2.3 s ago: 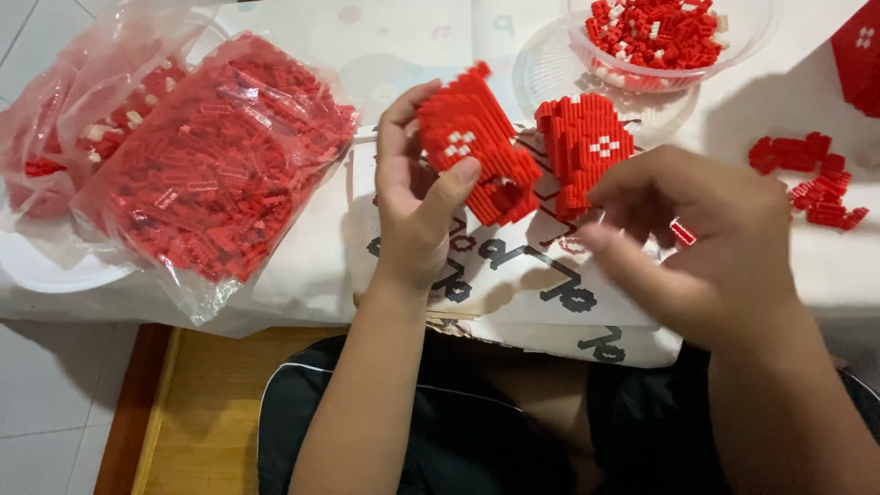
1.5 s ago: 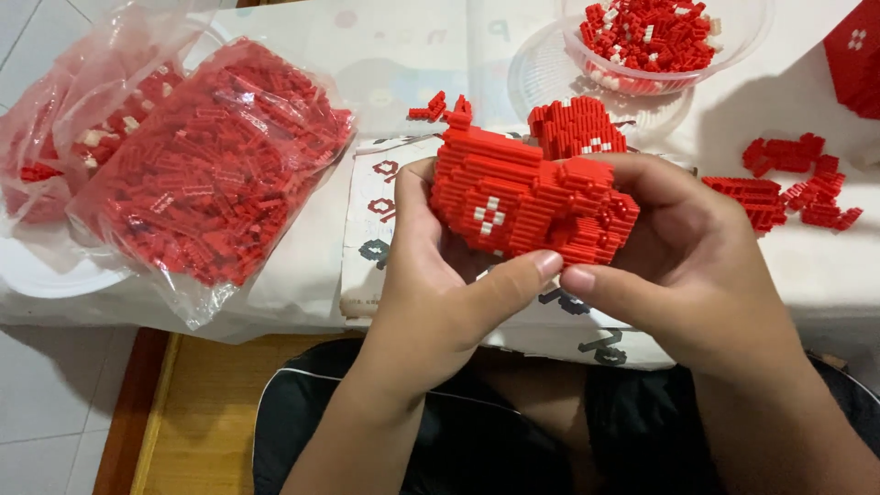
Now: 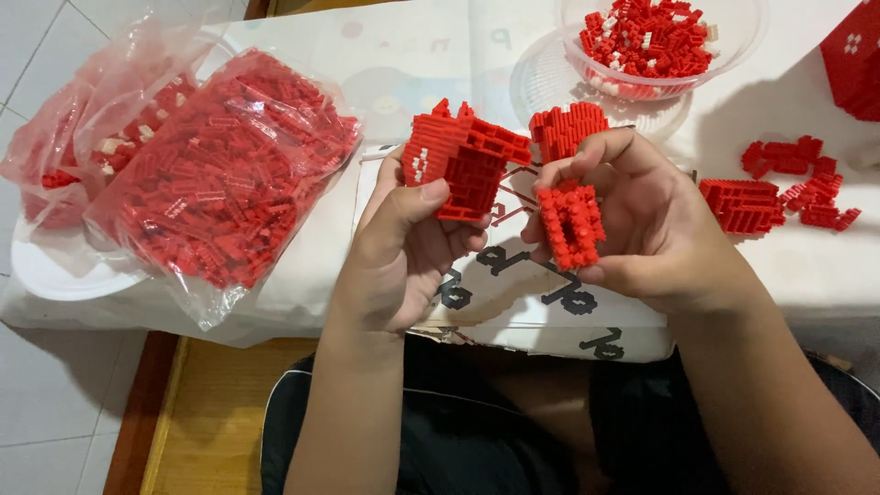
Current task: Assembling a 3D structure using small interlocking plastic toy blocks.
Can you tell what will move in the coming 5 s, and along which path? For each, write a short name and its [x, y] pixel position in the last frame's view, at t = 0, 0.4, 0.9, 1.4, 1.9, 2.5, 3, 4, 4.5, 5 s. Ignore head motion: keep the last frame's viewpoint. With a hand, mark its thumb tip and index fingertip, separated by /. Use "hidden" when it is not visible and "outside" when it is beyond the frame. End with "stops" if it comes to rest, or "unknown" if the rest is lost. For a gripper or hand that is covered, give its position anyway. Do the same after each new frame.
large red block body with white flower marks: [461, 165] [462, 164] [472, 167] [471, 173] [469, 174] [414, 145] [419, 158] [412, 131] [410, 135] [405, 144]
small hollow red block section: [571, 226] [572, 221] [569, 201] [566, 201] [574, 206] [558, 205] [526, 242] [515, 243] [527, 242] [527, 242]
stepped red block body with white flower and stub: [568, 132] [568, 132] [578, 114] [578, 114] [581, 119] [589, 127] stops
left hand: [445, 187]/[443, 147] [441, 181]/[452, 157] [438, 176]/[475, 161] [432, 176]/[481, 157] [427, 180]/[486, 168] [444, 186]/[394, 140] [446, 198]/[390, 134] [419, 172]/[373, 122] [415, 169]/[368, 124] [402, 165]/[359, 127]
right hand: [578, 273]/[579, 180] [580, 268]/[584, 169] [555, 243]/[572, 137] [561, 246]/[573, 127] [591, 244]/[566, 115] [578, 236]/[546, 157] [526, 283]/[541, 209] [543, 278]/[539, 251] [728, 233]/[746, 174] [716, 241]/[745, 191]

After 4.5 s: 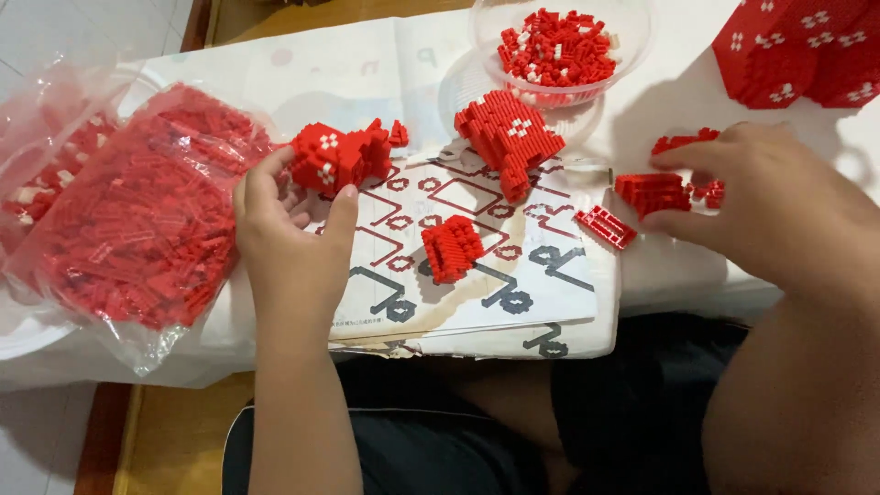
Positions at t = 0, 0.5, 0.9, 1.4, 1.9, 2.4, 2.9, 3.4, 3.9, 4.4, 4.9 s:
small ridged red block chunk: [652, 194] [651, 201] [555, 254] [534, 280] [540, 275] [548, 274] [528, 260] [539, 274] [556, 281] [558, 286] [574, 299]
thin flat red block frame: [605, 227] [605, 227] [605, 227] [605, 227] [605, 227] [607, 216] [585, 246] [615, 252] [610, 251] [604, 238] [602, 238]
left hand: [346, 190]/[294, 149] [332, 187]/[286, 154] [470, 305]/[443, 204] [559, 329]/[531, 206] [575, 322]/[537, 216] [573, 309]/[546, 233] [562, 292]/[535, 220] [546, 280]/[551, 234] [559, 285]/[562, 241] [570, 292]/[566, 249] [585, 305]/[582, 261]
right hand: [648, 222]/[659, 166] [634, 231]/[651, 183] [577, 261]/[580, 243] [541, 279]/[560, 269] [603, 298]/[623, 222] [597, 235]/[607, 207] [580, 268]/[591, 220] [627, 259]/[602, 216] [625, 245]/[623, 208] [624, 237]/[631, 217] [621, 244]/[651, 239]

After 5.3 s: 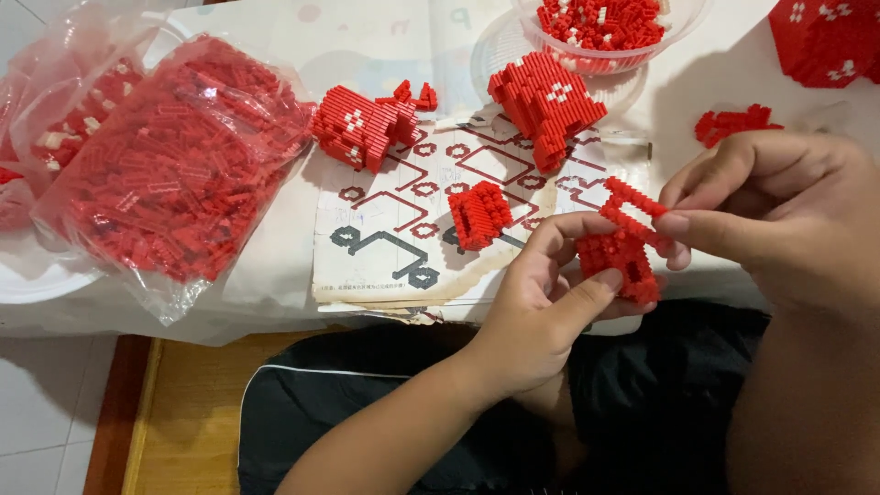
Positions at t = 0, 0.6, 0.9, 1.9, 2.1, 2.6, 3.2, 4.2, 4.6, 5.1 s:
small ridged red block chunk: [616, 263] [614, 261] [572, 227] [555, 223] [556, 223] [552, 219] [539, 233] [561, 250] [557, 218] [577, 233]
thin flat red block frame: [637, 214] [639, 217] [608, 215] [580, 216] [581, 216] [577, 215] hidden hidden hidden hidden
left hand: [619, 275]/[613, 234] [610, 270]/[604, 228] [570, 242]/[559, 200] [572, 245]/[541, 182] [562, 235]/[544, 183] [561, 228]/[538, 171] [523, 216]/[532, 191] [546, 233]/[550, 205] [578, 262]/[530, 160] [576, 279]/[545, 195]
right hand: [655, 224]/[693, 228] [656, 220]/[689, 209] [641, 234]/[658, 209] [594, 234]/[609, 232] [591, 231]/[612, 235] [589, 229]/[611, 225] [648, 224]/[633, 216] [614, 319]/[595, 217] [604, 253]/[584, 187] [606, 279]/[595, 192]

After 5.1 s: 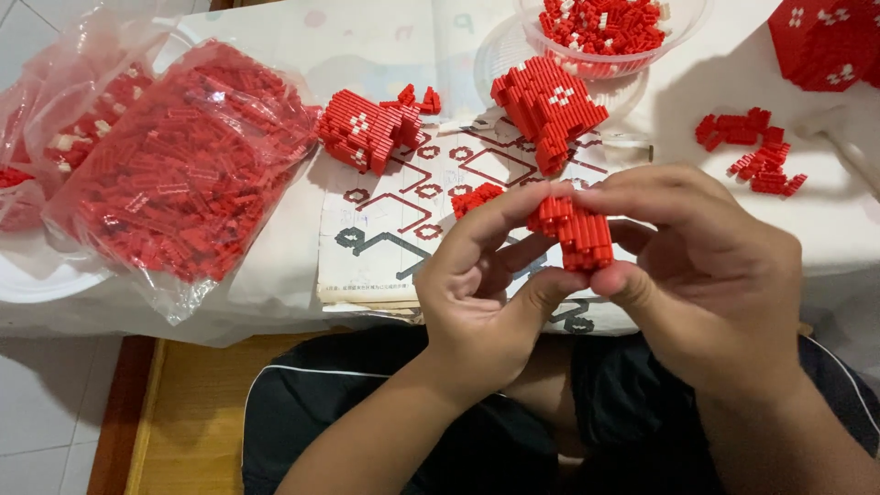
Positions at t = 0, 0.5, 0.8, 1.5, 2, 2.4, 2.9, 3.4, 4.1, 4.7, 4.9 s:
large red block body with white flower marks: [367, 131] [367, 131] [367, 131] [367, 131] [370, 132] [372, 135] [378, 135] [397, 140] [424, 153] [457, 174] [465, 178]
small hollow red block section: [476, 201] [476, 201] [476, 201] [476, 201] [476, 201] [476, 201] [476, 201] [483, 218] [548, 221] [570, 197] [565, 195]
small ridged red block chunk: [575, 231] [575, 239] [552, 219] [683, 153] [670, 155] stops
left hand: [574, 277]/[544, 195] [575, 276]/[544, 201] [564, 246]/[522, 174] [339, 134]/[283, 92] [397, 154]/[321, 98] [401, 159]/[325, 103] [409, 173]/[320, 94] [428, 190]/[359, 96] [469, 231]/[381, 79] [494, 213]/[410, 121] [504, 218]/[418, 130]
right hand: [604, 277]/[593, 192] [610, 279]/[588, 201] [589, 256]/[573, 178] [670, 169]/[692, 120] [520, 239]/[528, 171] [485, 268]/[488, 179] [549, 250]/[544, 165] [487, 253]/[489, 191] [512, 272]/[520, 189] [558, 228]/[542, 140] [557, 225]/[547, 148]

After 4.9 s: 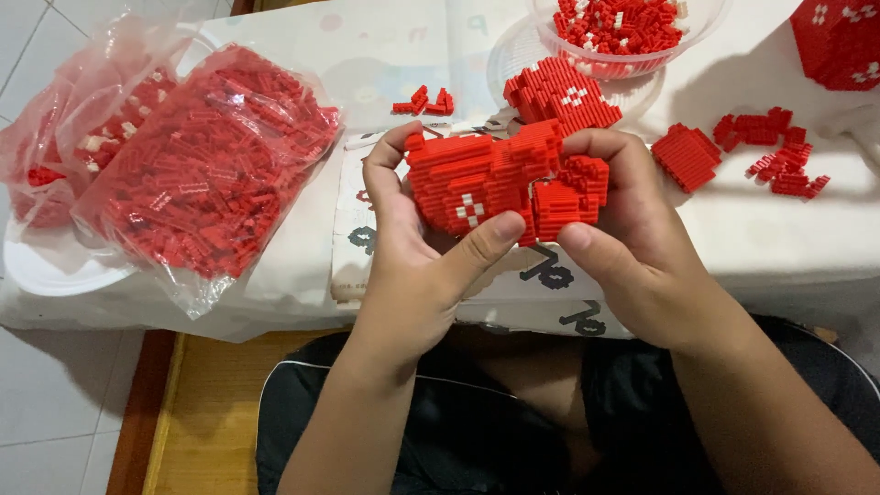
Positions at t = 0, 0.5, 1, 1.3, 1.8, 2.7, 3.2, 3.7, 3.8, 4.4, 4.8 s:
large red block body with white flower marks: [474, 180] [486, 191] [493, 194] [492, 194] [447, 159] [469, 170] [469, 175] [481, 172] [500, 183] [522, 219] [515, 197]
small hollow red block section: [568, 198] [572, 206] [578, 210] [578, 210] [503, 217] hidden hidden hidden hidden hidden hidden
left hand: [512, 219]/[428, 132] [525, 227]/[442, 143] [536, 232]/[446, 143] [536, 235]/[444, 139] [475, 206]/[402, 117] [449, 165]/[429, 93] [414, 157]/[437, 104] [467, 241]/[447, 111] [495, 275]/[457, 113] [532, 343]/[518, 212] [526, 327]/[449, 97]
right hand: [566, 227]/[557, 150] [571, 235]/[560, 154] [576, 240]/[575, 153] [573, 241]/[576, 150] [528, 259]/[497, 183] [550, 247]/[516, 178] [542, 247]/[514, 184] [554, 258]/[548, 142] [560, 282]/[569, 108] [576, 289]/[556, 195] [571, 253]/[567, 194]

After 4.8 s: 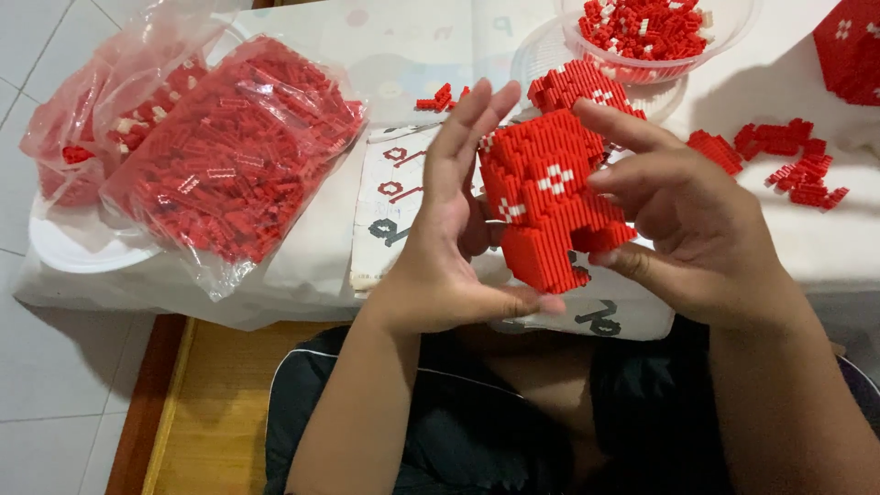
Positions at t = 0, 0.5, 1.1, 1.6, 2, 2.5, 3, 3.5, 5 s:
large red block body with white flower marks: [547, 193] [532, 174] [517, 153] [501, 133] [534, 156] [532, 174] [538, 187] [536, 193] [538, 222]
small hollow red block section: hidden hidden [539, 219] [550, 183] [603, 198] [598, 214] [608, 215] [608, 221] [627, 251]
left hand: [558, 317]/[491, 91] [531, 269]/[490, 88] [499, 244]/[485, 96] [497, 190]/[455, 105] [554, 213]/[491, 138] [554, 218]/[499, 156] [562, 236]/[523, 159] [566, 235]/[523, 169] [570, 257]/[510, 185]
right hand: [600, 249]/[601, 190] [603, 235]/[611, 156] [610, 254]/[604, 149] [591, 237]/[612, 128] [573, 234]/[583, 166] [571, 237]/[568, 171] [566, 246]/[565, 175] [568, 258]/[565, 196] [588, 279]/[614, 184]

